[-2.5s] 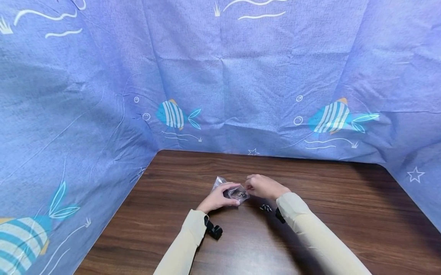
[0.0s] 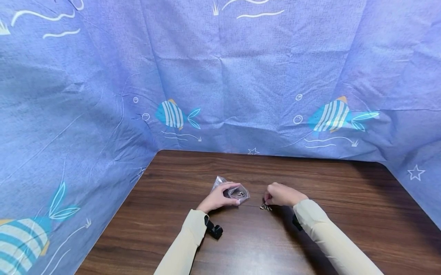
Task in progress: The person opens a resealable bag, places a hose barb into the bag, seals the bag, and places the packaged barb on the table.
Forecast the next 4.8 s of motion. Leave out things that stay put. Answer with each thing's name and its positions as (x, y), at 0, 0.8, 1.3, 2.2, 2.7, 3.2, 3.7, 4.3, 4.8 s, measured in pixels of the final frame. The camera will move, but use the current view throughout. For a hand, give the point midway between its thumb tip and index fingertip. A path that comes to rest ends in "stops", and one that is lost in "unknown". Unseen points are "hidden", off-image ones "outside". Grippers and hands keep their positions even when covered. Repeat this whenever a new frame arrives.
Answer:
small metal hose barb: (266, 204) (265, 201) (262, 194) (250, 191) (246, 189) hidden hidden hidden hidden
right hand: (269, 205) (268, 201) (265, 196) (252, 192) (247, 191) (250, 195) (261, 201) (264, 205) (263, 207)

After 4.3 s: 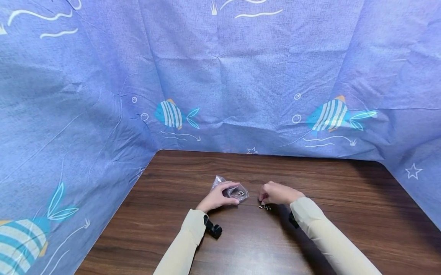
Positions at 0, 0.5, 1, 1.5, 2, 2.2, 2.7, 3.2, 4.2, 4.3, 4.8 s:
small metal hose barb: hidden (261, 204) (261, 203) (255, 197) (249, 192) (247, 191) (244, 190) hidden hidden hidden hidden
right hand: (263, 205) (262, 206) (262, 205) (258, 198) (251, 194) (249, 193) (245, 193) (244, 193) (264, 204) (267, 206) (271, 211)

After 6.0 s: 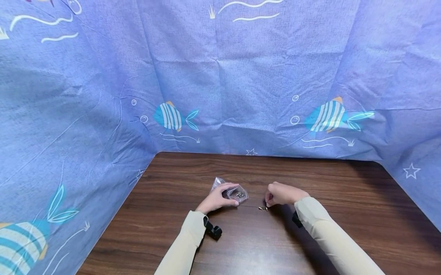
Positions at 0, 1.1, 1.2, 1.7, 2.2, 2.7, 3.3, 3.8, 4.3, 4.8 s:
small metal hose barb: (267, 206) (248, 193) (247, 192) (243, 190) hidden hidden hidden hidden hidden hidden
right hand: (269, 207) (249, 196) (247, 195) (245, 195) (243, 194) (246, 195) (259, 206) (268, 212) (268, 211) (267, 206)

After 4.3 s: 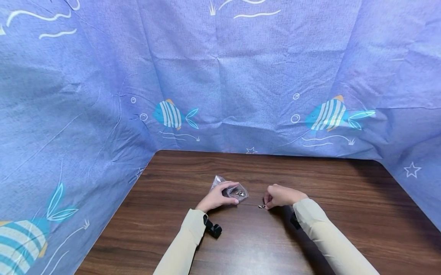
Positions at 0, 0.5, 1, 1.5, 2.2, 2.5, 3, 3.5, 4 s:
small metal hose barb: (265, 208) (265, 204) (257, 197) (251, 192) (245, 189) (243, 188) hidden hidden hidden
right hand: (268, 209) (267, 205) (259, 198) (253, 194) (246, 190) (244, 191) (243, 191) (250, 195) (261, 204)

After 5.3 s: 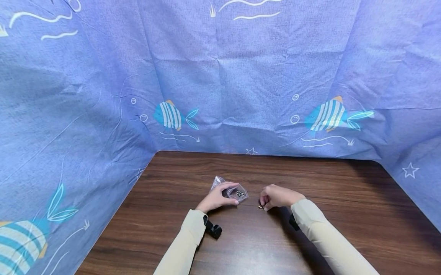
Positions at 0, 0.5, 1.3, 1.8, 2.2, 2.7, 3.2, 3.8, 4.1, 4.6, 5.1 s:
small metal hose barb: (263, 207) (263, 207) (261, 203) (256, 196) (251, 192) (247, 190) (245, 189) hidden hidden hidden hidden
right hand: (266, 210) (265, 209) (264, 205) (258, 198) (253, 195) (248, 191) (245, 191) (244, 192) (248, 195) (258, 205) (261, 210)

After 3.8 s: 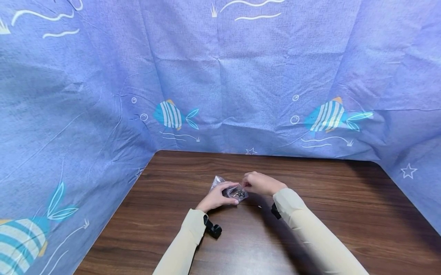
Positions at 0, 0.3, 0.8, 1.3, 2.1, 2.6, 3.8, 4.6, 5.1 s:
small metal hose barb: (260, 206) (260, 206) (260, 206) (260, 206) (259, 207) (258, 203) (246, 190) hidden hidden
left hand: (239, 194) (239, 194) (239, 194) (240, 194) (239, 194) (240, 194) (239, 194) (239, 194) (235, 184)
right hand: (244, 192) (248, 194) (257, 205) (261, 210) (261, 210) (260, 205) (246, 193) (245, 193) (244, 198)

